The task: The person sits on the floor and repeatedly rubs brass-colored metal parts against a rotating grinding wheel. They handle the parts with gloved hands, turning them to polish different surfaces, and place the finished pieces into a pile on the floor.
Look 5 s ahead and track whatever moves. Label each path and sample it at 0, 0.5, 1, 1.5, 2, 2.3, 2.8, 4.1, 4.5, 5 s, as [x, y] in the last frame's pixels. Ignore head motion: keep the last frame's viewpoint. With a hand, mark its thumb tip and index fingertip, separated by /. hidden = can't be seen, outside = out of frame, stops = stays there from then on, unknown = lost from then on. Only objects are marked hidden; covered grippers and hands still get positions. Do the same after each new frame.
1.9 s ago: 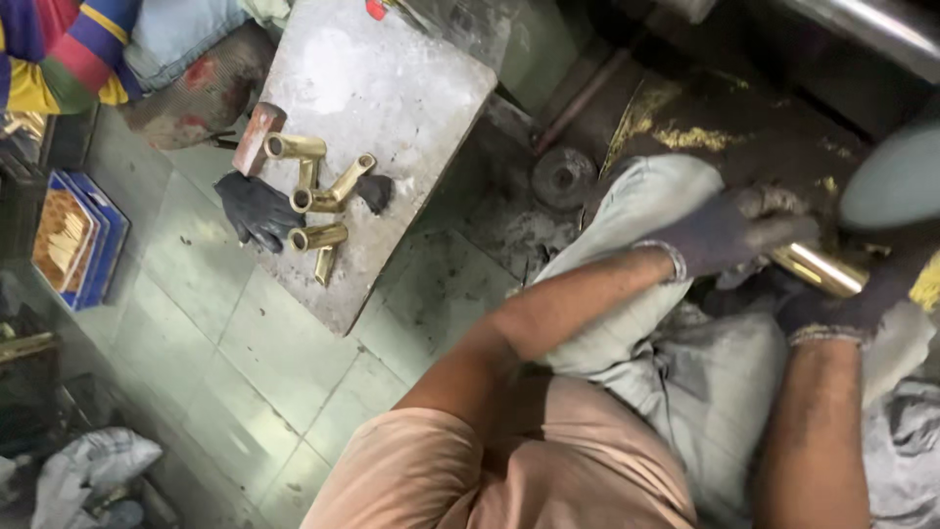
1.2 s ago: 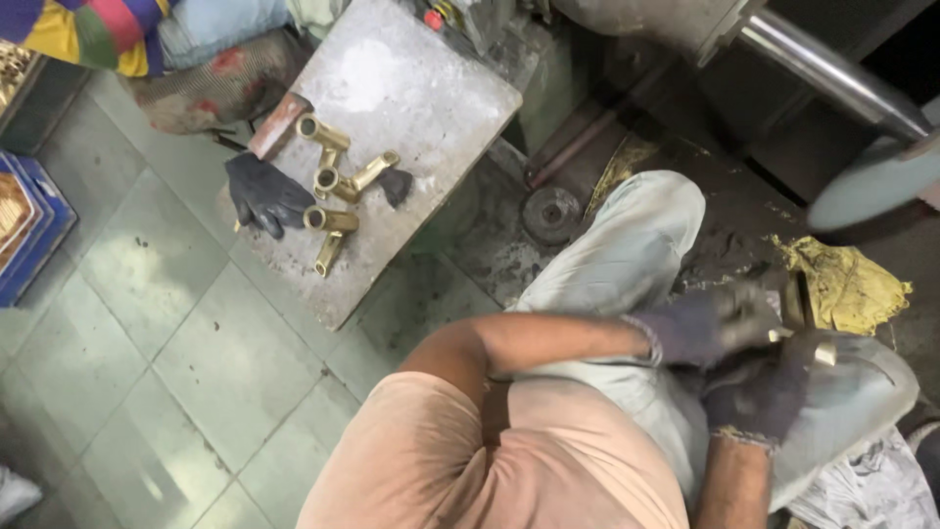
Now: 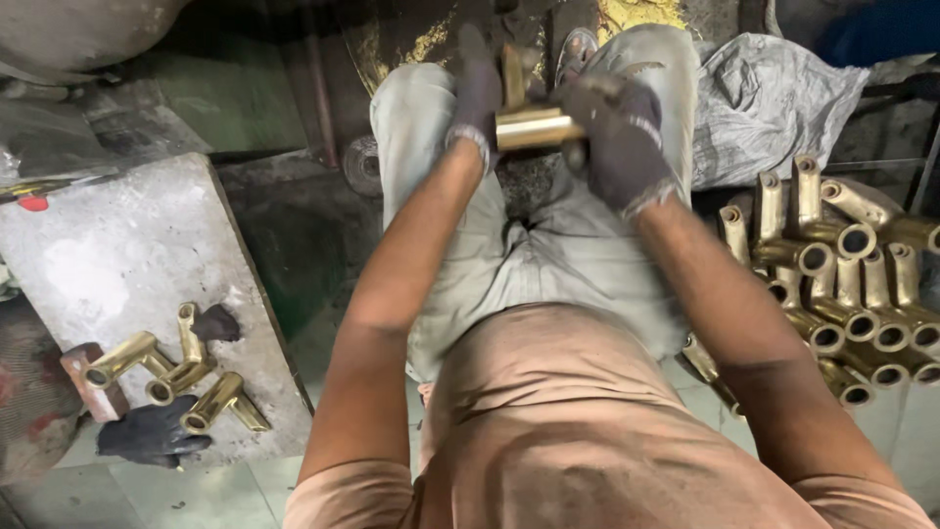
brass faucet body: [532, 126] [547, 50] [544, 54] [545, 64] [507, 216] [503, 216] [554, 182] [507, 88] [445, 171] [501, 197]
left hand: [464, 21]/[529, 48] [476, 4]/[524, 18] [481, 18]/[519, 28] [485, 21]/[512, 25] [425, 136]/[456, 141] [430, 134]/[455, 131] [514, 145]/[519, 115] [491, 102]/[478, 105] [469, 221]/[469, 193] [473, 205]/[464, 149]
right hand: [570, 96]/[558, 108] outside/[568, 12] [566, 43]/[558, 33] [578, 10]/[586, 19] [539, 198]/[528, 188] [530, 216]/[515, 193] [534, 204]/[535, 183] [510, 106]/[520, 78] [481, 267]/[475, 210] [545, 238]/[544, 193]

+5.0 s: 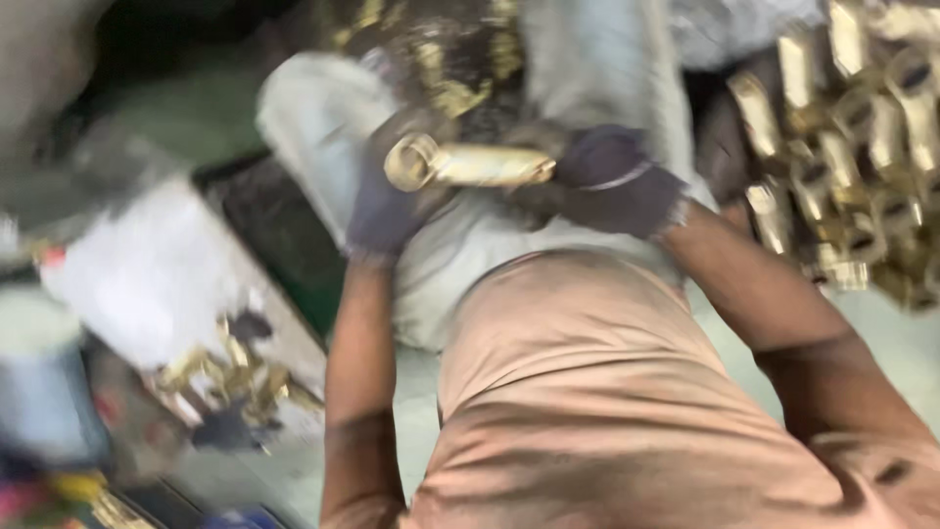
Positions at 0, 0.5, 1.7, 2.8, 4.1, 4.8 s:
brass faucet body: [467, 163] [441, 43] [473, 51] outside [371, 59] [383, 23]
left hand: [451, 178]/[424, 128] [438, 64]/[421, 59] [406, 146]/[394, 136] [386, 14]/outside [364, 25]/[367, 6] outside
right hand: [509, 190]/[498, 145] [452, 49]/[460, 82] [470, 114]/[498, 83] outside/[424, 6] [381, 128]/[378, 95] [353, 61]/[377, 42]

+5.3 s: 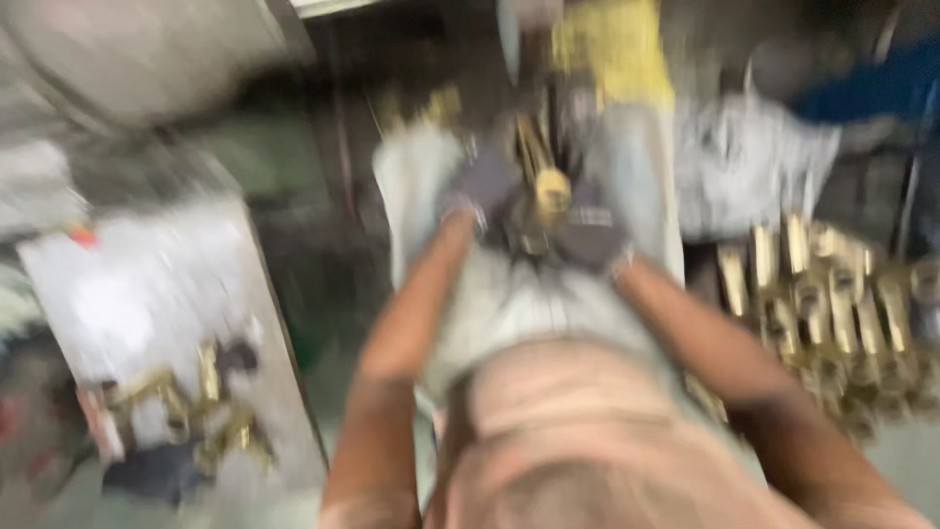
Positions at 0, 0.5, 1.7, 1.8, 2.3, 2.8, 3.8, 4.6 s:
brass faucet body: [543, 179] [561, 183] [568, 183] [576, 184] [572, 181] [530, 256] [543, 164] [581, 166]
left hand: [520, 163]/[521, 129] [546, 146]/[552, 138] [560, 149]/[557, 145] [557, 151]/[556, 143] [556, 153]/[554, 142] [520, 245]/[509, 214] [505, 159]/[513, 166] [547, 172]/[539, 182]
right hand: [526, 239]/[523, 224] [528, 209]/[529, 199] [532, 214]/[542, 202] [536, 210]/[544, 195] [536, 210]/[545, 193] [547, 311]/[539, 280] [564, 186]/[569, 183] [583, 182]/[585, 172]

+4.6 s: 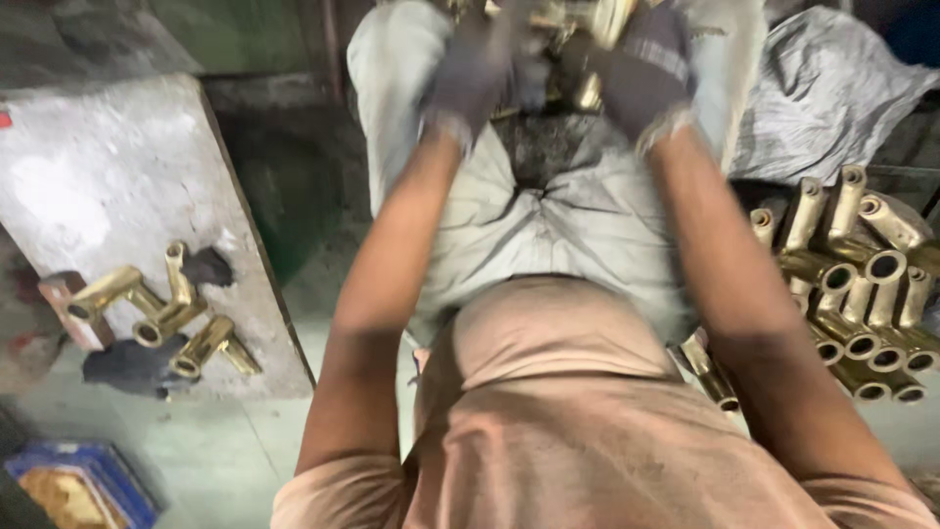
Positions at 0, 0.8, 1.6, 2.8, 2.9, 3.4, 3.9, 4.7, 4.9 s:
brass faucet body: [595, 29] [542, 16] outside [518, 103] [507, 104] [492, 115] [541, 108] [655, 183] [632, 184]
reddish-brown polishing compound bar: hidden hidden hidden [910, 251] [782, 142] outside [865, 206] hidden hidden
left hand: [543, 42]/[532, 55] [540, 53]/[517, 14] [565, 25]/outside [533, 150]/[543, 102] [528, 152]/[541, 109] [504, 151]/[525, 109] [559, 149]/[566, 94] [628, 214]/[630, 176] [597, 221]/[592, 173]
right hand: [594, 52]/[599, 36] [625, 17]/[611, 26] [621, 31]/[641, 1] [818, 252]/[825, 212] [759, 165]/[764, 124] outside/[633, 8] [846, 225]/[879, 197] [676, 185]/[692, 121] [605, 186]/[606, 134]

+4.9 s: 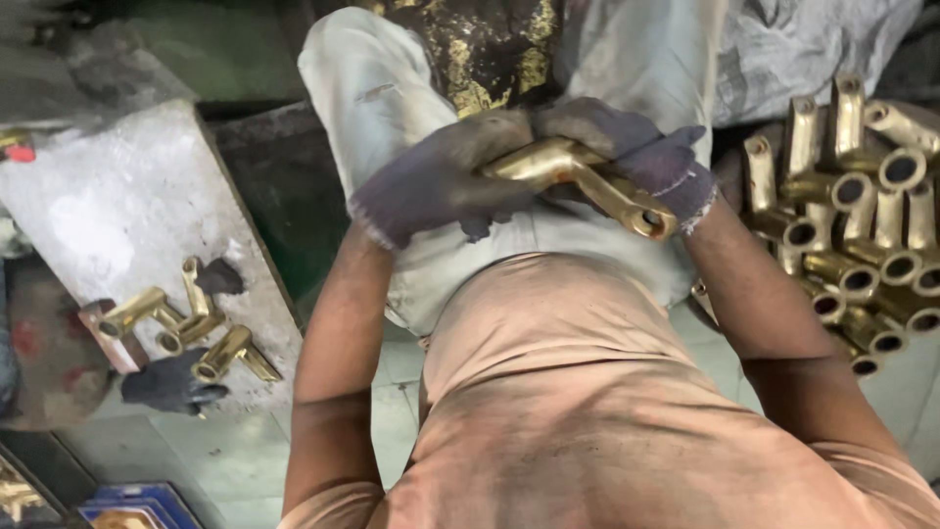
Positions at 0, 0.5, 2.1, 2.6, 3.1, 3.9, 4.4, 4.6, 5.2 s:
brass faucet body: [570, 169] [517, 15] [529, 15] [553, 27] [533, 54] [526, 65] [609, 24] [549, 7] outside
left hand: [529, 207]/[526, 163] [477, 65]/[473, 31] [493, 37]/[500, 31] [553, 55]/[526, 5] [533, 75]/[528, 51] [514, 84]/[521, 72] [565, 68]/[543, 31] [521, 53]/[519, 5] [540, 17]/outside
right hand: [553, 176]/[539, 124] [537, 35]/outside [579, 38]/outside [539, 47]/[537, 15] unknown

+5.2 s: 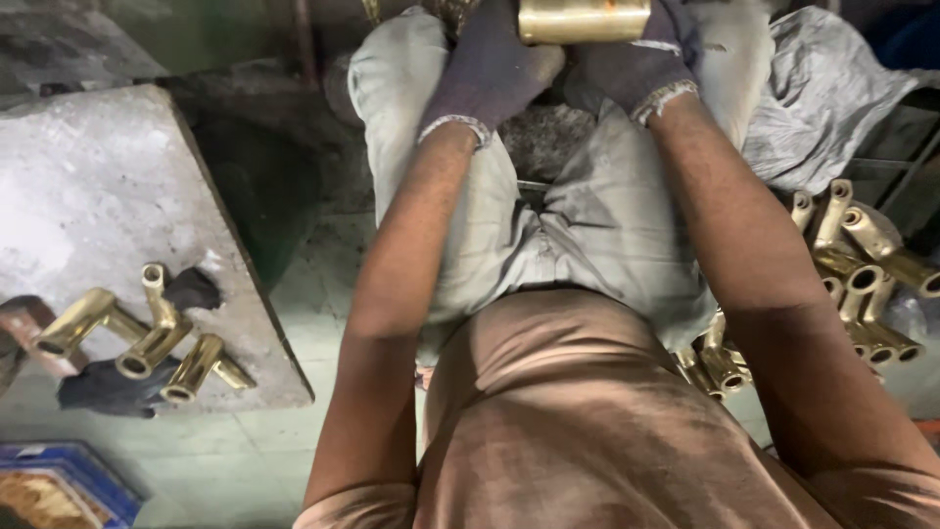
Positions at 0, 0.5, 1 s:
brass faucet body: [583, 19] [598, 21] [552, 39]
left hand: [554, 51]/[548, 17] [554, 50]/[544, 25] [534, 60]/[524, 38]
right hand: [577, 52]/[580, 35] [583, 39]/[583, 33] [559, 93]/[566, 74]

